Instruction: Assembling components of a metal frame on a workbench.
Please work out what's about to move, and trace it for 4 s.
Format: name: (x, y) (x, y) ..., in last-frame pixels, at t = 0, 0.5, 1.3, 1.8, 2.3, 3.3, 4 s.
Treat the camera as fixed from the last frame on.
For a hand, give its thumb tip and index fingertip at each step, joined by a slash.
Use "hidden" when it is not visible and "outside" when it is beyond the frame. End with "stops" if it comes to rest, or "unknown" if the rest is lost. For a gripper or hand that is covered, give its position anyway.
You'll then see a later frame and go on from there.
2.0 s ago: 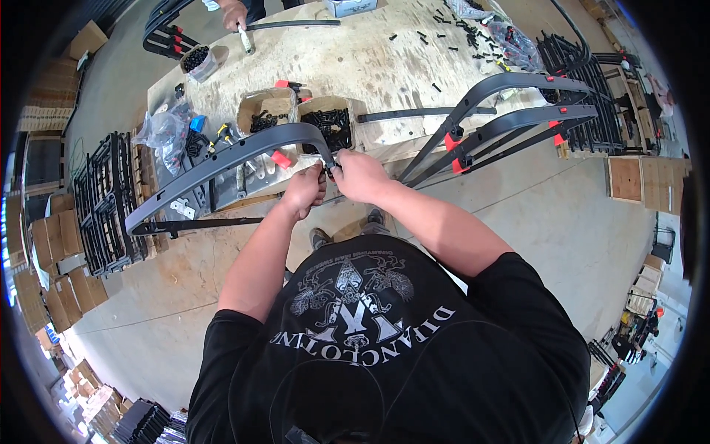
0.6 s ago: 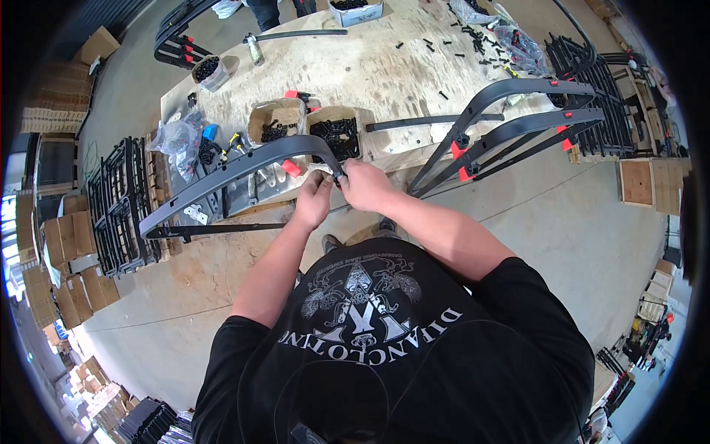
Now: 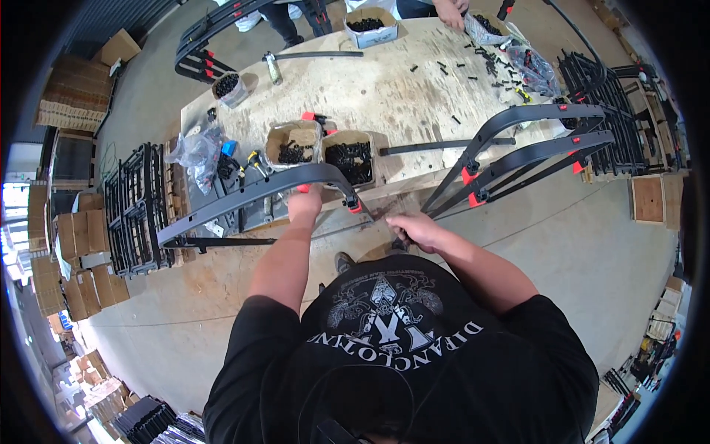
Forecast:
red and black plastic latch: (303, 189) (301, 236) (222, 288) (232, 284) (212, 270) (207, 264) (208, 256)
small black bolt: hidden hidden hidden (214, 261) (208, 247) (210, 249) hidden
left hand: (314, 185)/(305, 197) (310, 241)/(298, 233) (231, 287)/(226, 274) (213, 261)/(216, 265) (207, 249)/(209, 251) stops
right hand: (387, 218)/(390, 227) (311, 216)/(311, 232) (231, 260)/(231, 270) (224, 272)/(233, 268) (216, 264)/(220, 254) stops

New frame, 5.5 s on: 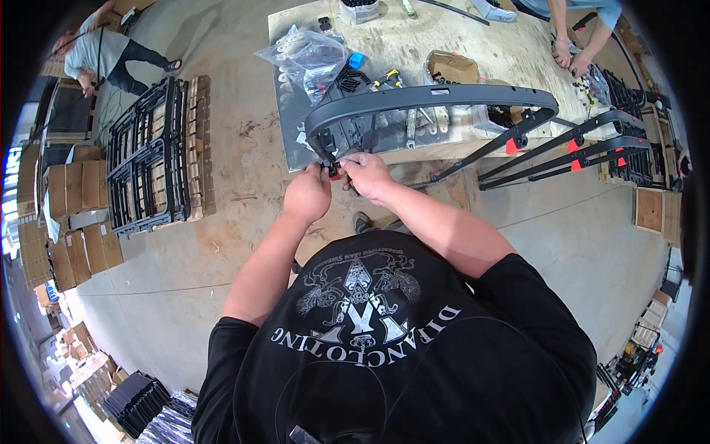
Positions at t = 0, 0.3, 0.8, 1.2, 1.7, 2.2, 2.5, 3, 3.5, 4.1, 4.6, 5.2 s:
silver ratchet wrench: (410, 125) (410, 125) (410, 125) (410, 125) (410, 125) (410, 125) (410, 125) (410, 125) (415, 131) (420, 139) (443, 158) (421, 163)
yellow and black T-handle hex key: (387, 79) (387, 79) (387, 79) (387, 79) (387, 79) (387, 79) (387, 79) (387, 79) (387, 79) (387, 79) (385, 155) (296, 182)
left hand: (324, 170)/(317, 174) (324, 171)/(318, 176) (324, 170)/(318, 177) (323, 171)/(318, 177) (323, 170)/(317, 177) (324, 171)/(318, 176) (323, 171)/(318, 177) (326, 171)/(320, 177) (324, 170)/(318, 176) (335, 187)/(325, 192) (388, 143)/(387, 134) (296, 187)/(296, 182)
right hand: (341, 162)/(337, 165) (341, 165)/(337, 162) (336, 160)/(339, 172) (337, 156)/(338, 171) (336, 163)/(340, 171) (336, 158)/(338, 168) (335, 158)/(338, 167) (337, 156)/(338, 163) (409, 107)/(417, 105) (421, 141)/(421, 137) (451, 170)/(450, 160) (418, 183)/(413, 171)

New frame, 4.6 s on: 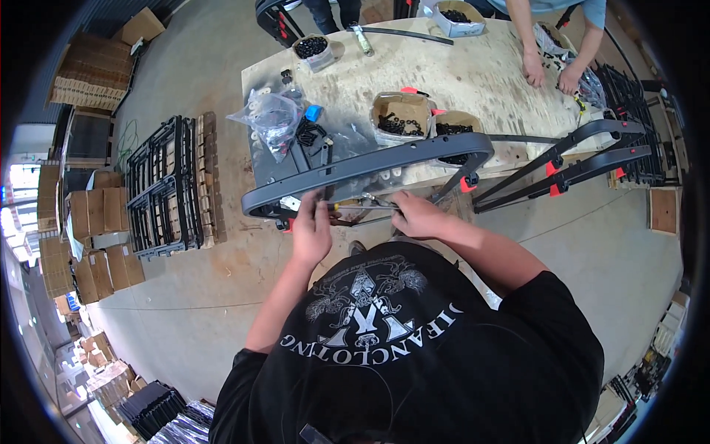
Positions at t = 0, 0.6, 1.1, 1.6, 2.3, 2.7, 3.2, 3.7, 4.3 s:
silver ratchet wrench: (388, 206) (362, 215) (349, 250) (361, 257) (325, 227) (299, 253) (307, 232) (299, 253) (301, 249)
yellow and black T-handle hex key: (333, 208) (265, 233) (276, 215) (280, 218) (283, 215) (272, 223) (279, 219) (273, 223) (273, 223)
left hand: (322, 204)/(323, 194) (260, 239)/(261, 234) (268, 217)/(269, 217) (276, 218)/(273, 217) (277, 216)/(276, 214) (275, 221)/(271, 223) stops
right hand: (396, 217)/(398, 206) (362, 232)/(360, 221) (351, 263)/(359, 249) (364, 271)/(372, 254) (324, 235)/(333, 227) (291, 239)/(295, 240) (302, 241)/(309, 239) (294, 242)/(299, 243) (297, 241)/(301, 239)

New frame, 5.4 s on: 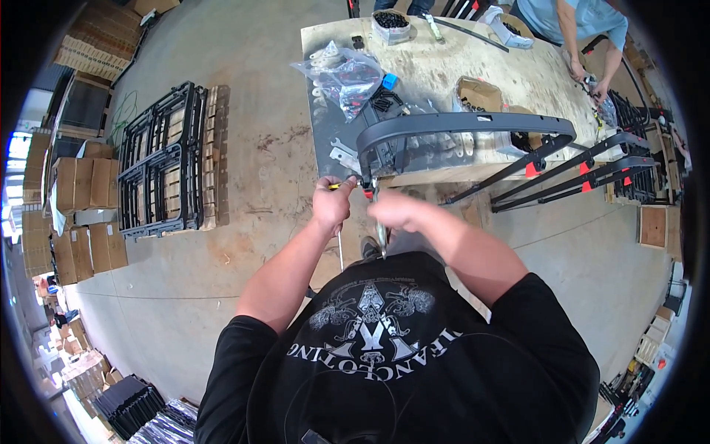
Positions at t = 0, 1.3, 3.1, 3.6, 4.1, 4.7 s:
silver ratchet wrench: (379, 220) (382, 212) (381, 202) (477, 243) (452, 228) (493, 179)
yellow and black T-handle hex key: (337, 186) (338, 187) (340, 188) (324, 192) (438, 192) (531, 192)
left hand: (355, 177)/(346, 183) (355, 180)/(345, 184) (361, 208)/(351, 209) (347, 187)/(337, 198) (436, 213)/(436, 203) (503, 185)/(498, 180)
right hand: (373, 209)/(372, 213) (376, 208)/(385, 204) (376, 212)/(384, 204) (469, 241)/(470, 245) (453, 211)/(442, 202) (529, 198)/(524, 188)

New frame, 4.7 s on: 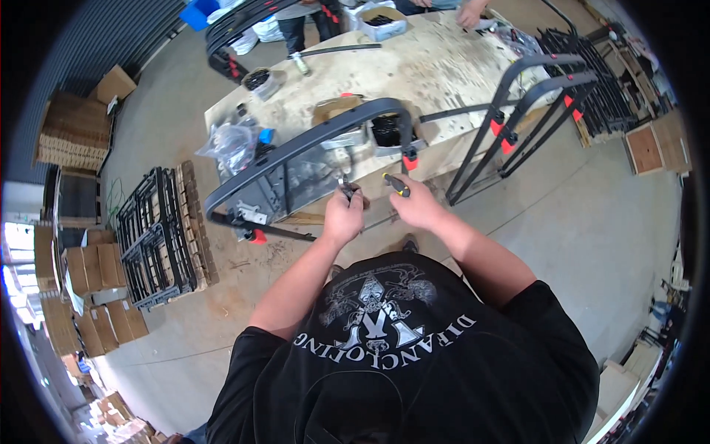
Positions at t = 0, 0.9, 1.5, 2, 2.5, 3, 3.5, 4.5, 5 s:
silver ratchet wrench: (347, 192) (407, 181) (400, 178) (420, 191) (391, 166) (410, 192) (411, 174) (423, 189) (412, 192)
yellow and black T-handle hex key: (397, 185) (422, 146) (418, 145) (420, 150) stops
left hand: (360, 193)/(357, 189) (409, 163)/(410, 162) (402, 158)/(409, 165) (420, 175)/(419, 180) (417, 166)/(420, 173) (411, 189)/(403, 187) (414, 159)/(418, 164) (422, 167)/(425, 175) (417, 185)/(409, 189)
right hand: (392, 194)/(391, 184) (430, 134)/(424, 141) (425, 136)/(422, 139) (426, 136)/(426, 152) (420, 141)/(427, 145) (418, 146)/(430, 151) stops

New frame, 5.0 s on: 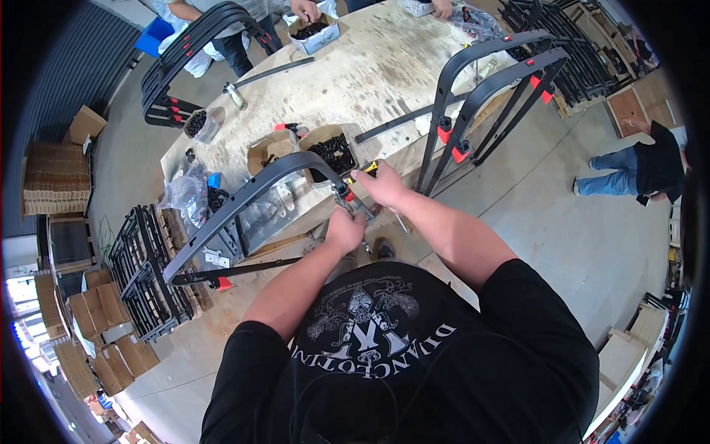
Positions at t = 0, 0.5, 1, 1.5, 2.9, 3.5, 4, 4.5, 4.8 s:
silver ratchet wrench: (354, 224) (354, 225) (358, 224) (352, 224) hidden (260, 228) stops
yellow and black T-handle hex key: (366, 170) (366, 171) (367, 172) (366, 173) hidden (282, 211) stops
left hand: (359, 216)/(353, 220) (359, 216)/(355, 221) (360, 206)/(358, 216) (360, 211)/(346, 211) (279, 263)/(276, 257) (238, 289)/(227, 284) (230, 269)/(224, 269) (234, 278)/(231, 279) (236, 282)/(232, 286)
right hand: (354, 174)/(373, 173) (354, 173)/(371, 173) (355, 174)/(371, 171) (367, 204)/(378, 198) (338, 240)/(341, 235) (327, 235)/(337, 223) (346, 190)/(363, 178) (349, 193)/(346, 193) (346, 189)/(351, 204)

